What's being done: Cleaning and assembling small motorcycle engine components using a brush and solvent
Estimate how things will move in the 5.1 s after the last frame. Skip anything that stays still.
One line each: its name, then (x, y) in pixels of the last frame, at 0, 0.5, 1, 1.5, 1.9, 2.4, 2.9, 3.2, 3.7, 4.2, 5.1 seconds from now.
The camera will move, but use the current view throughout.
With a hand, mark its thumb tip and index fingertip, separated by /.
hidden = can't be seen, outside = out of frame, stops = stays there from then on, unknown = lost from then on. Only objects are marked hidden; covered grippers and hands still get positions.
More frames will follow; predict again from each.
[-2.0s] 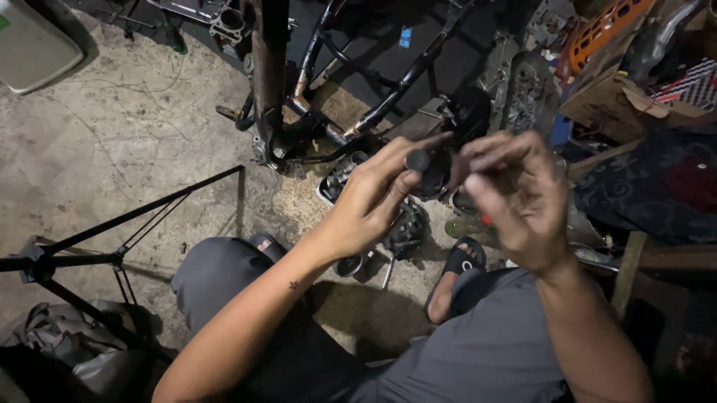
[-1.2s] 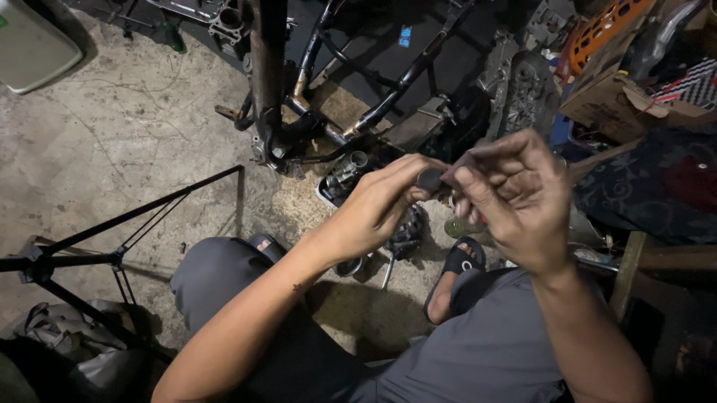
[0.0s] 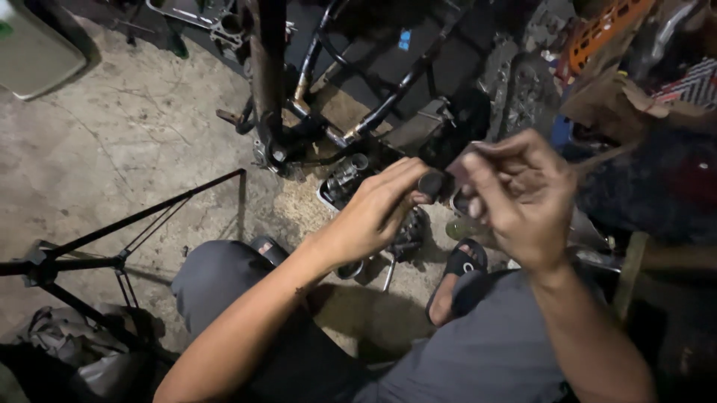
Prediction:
small metal engine valve: (430, 184) (427, 187) (425, 182) (429, 201) (417, 182) (420, 186) (424, 190) (424, 191) (421, 180) (418, 183) (419, 187)
folded piece of sandpaper: (463, 163) (445, 179) (479, 152) (461, 168) (445, 182) (435, 180) (438, 173) (430, 186) (456, 159) (425, 186) (429, 179)
left hand: (417, 188)/(436, 187) (414, 195)/(435, 195) (422, 194)/(437, 182) (402, 193)/(449, 185) (414, 184)/(423, 178) (411, 181)/(423, 177) (408, 181)/(427, 180) (418, 188)/(421, 198) (393, 189)/(424, 178) (384, 187)/(422, 184) (389, 193)/(426, 187)
right hand: (469, 160)/(479, 162) (449, 179)/(451, 174) (490, 153)/(494, 139) (467, 169)/(474, 159) (452, 187)/(459, 179) (446, 185)/(449, 181) (447, 176)/(455, 168) (438, 181)/(441, 176) (463, 173)/(475, 163) (432, 205)/(440, 188) (443, 190)/(441, 182)

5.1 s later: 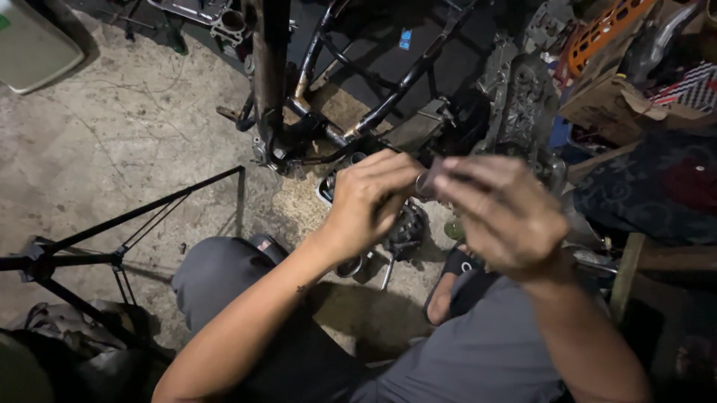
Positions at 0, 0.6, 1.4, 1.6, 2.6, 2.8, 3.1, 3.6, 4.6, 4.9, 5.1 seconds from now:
folded piece of sandpaper: (432, 176) (460, 154) (452, 174) (451, 174) (443, 177) (454, 178) (455, 174) (445, 172) (457, 160) (458, 159) (439, 173)
left hand: (392, 189)/(429, 184) (393, 192)/(427, 185) (404, 176)/(428, 174) (419, 176)/(425, 162) (413, 171)/(422, 171) (404, 172)/(419, 171) (400, 172)/(418, 165) (404, 169)/(421, 167) (411, 173)/(422, 164) (414, 176)/(425, 168) (416, 176)/(426, 168)
right hand: (446, 187)/(446, 179) (459, 165)/(470, 157) (455, 179)/(461, 159) (454, 182)/(461, 161) (452, 176)/(459, 177) (469, 173)/(478, 176) (468, 169)/(481, 172) (455, 169)/(463, 173) (473, 146)/(474, 150) (470, 149)/(473, 151) (449, 164)/(452, 166)

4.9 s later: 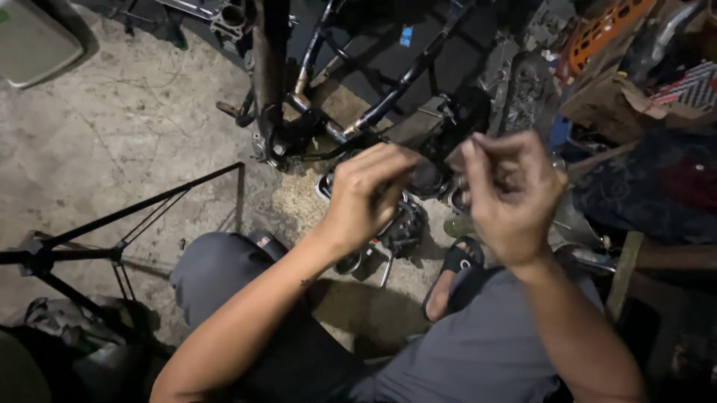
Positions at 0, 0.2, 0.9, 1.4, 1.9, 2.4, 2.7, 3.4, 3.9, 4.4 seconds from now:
folded piece of sandpaper: (458, 156) (440, 170) (473, 144) (451, 162) (437, 174) (466, 151) (465, 152) (478, 145) (444, 176) (455, 156)
left hand: (415, 173)/(426, 164) (416, 173)/(427, 165) (417, 178)/(427, 166) (411, 167)/(420, 166) (399, 181)/(422, 163) (402, 182)/(421, 165) (404, 183)/(424, 168) (404, 167)/(421, 163) (412, 168)/(417, 163) (405, 170)/(419, 164)
right hand: (471, 145)/(474, 148) (449, 161)/(453, 163) (488, 130)/(493, 130) (461, 160)/(469, 137) (440, 177)/(451, 169) (476, 146)/(482, 136) (472, 149)/(481, 140) (480, 155)/(489, 128) (447, 189)/(457, 177) (460, 161)/(467, 153)

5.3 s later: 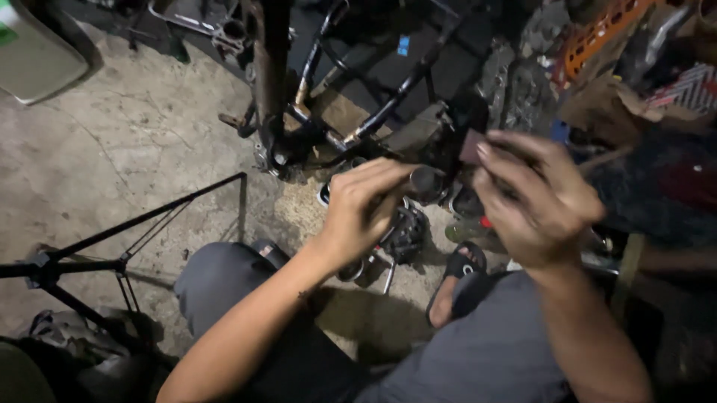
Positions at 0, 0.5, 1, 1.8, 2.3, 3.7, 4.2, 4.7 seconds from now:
folded piece of sandpaper: (474, 148) (431, 181) (467, 158) (443, 171) (449, 175) (440, 175) (437, 186) (463, 152)
right hand: (477, 158)/(485, 150) (439, 202)/(450, 188) (466, 187)/(474, 169) (457, 196)/(449, 183) (453, 192)/(447, 181) (453, 194)/(445, 181) (446, 197)/(438, 184) (437, 215)/(429, 202)

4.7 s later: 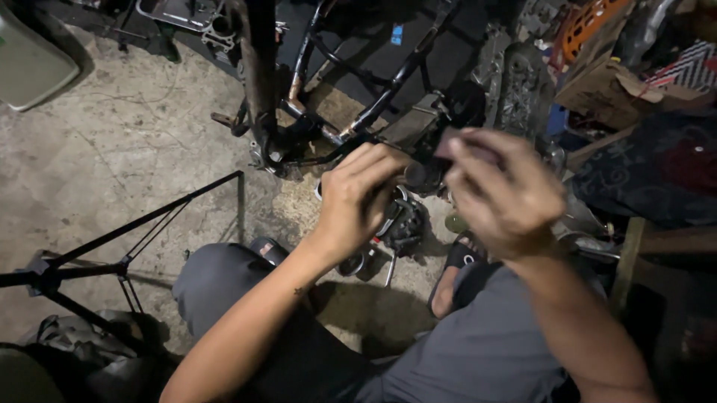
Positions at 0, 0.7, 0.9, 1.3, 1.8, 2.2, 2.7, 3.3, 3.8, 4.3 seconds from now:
small metal engine valve: (414, 175) (412, 169) (399, 171) (406, 171) (376, 163) (377, 160) (332, 219) (323, 226) (328, 227) (337, 223)
folded piece of sandpaper: (450, 144) (449, 133) (408, 174) (427, 149) (455, 165) (428, 237) (384, 290) (366, 299) stops
small paintbrush with red band: hidden hidden (368, 245) (368, 245) (368, 245) (368, 245) (368, 245) (353, 242) (338, 226) (377, 267)
left hand: (399, 175)/(413, 173) (397, 171)/(410, 166) (403, 168)/(411, 165) (399, 169)/(410, 163) (389, 165)/(386, 139) (386, 156)/(383, 154) (339, 211)/(329, 209) (328, 218)/(321, 218) (328, 216)/(322, 218) (339, 214)/(334, 217)
right hand: (428, 209)/(420, 196) (457, 161)/(451, 145) (437, 200)/(430, 188) (447, 174)/(437, 160) (456, 167)/(446, 145) (428, 253)/(426, 241) (380, 294)/(385, 287) (373, 250)/(372, 250) (356, 237)/(357, 237) (387, 277)/(392, 275)

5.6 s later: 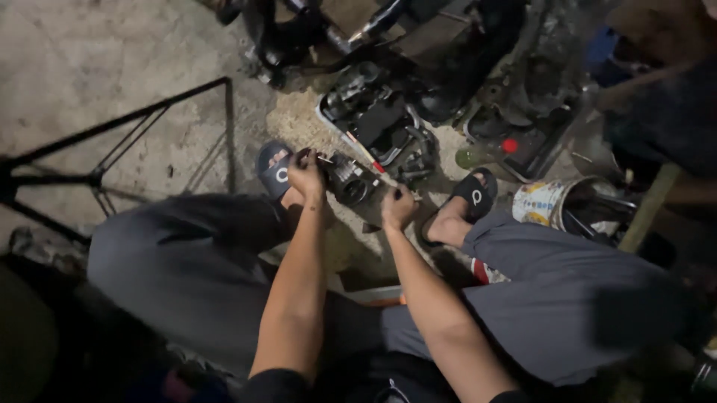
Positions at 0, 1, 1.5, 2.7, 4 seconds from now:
small metal engine valve: (320, 158) (321, 151) (325, 140) (406, 100) (431, 108)
small paintbrush with red band: (372, 161) (361, 149) (366, 151) (385, 176) hidden
plastic solvent bottle with red cap: (486, 153) (486, 153) (486, 153) (520, 58) (552, 95)
left hand: (313, 149)/(307, 149) (321, 143)/(314, 144) (331, 132)/(322, 135) (414, 103)/(400, 102) (439, 113)/(441, 93)
right hand: (396, 185)/(394, 185) (366, 158)/(368, 153) (376, 165)/(378, 167) (495, 73)/(536, 26) (518, 123)/(507, 70)

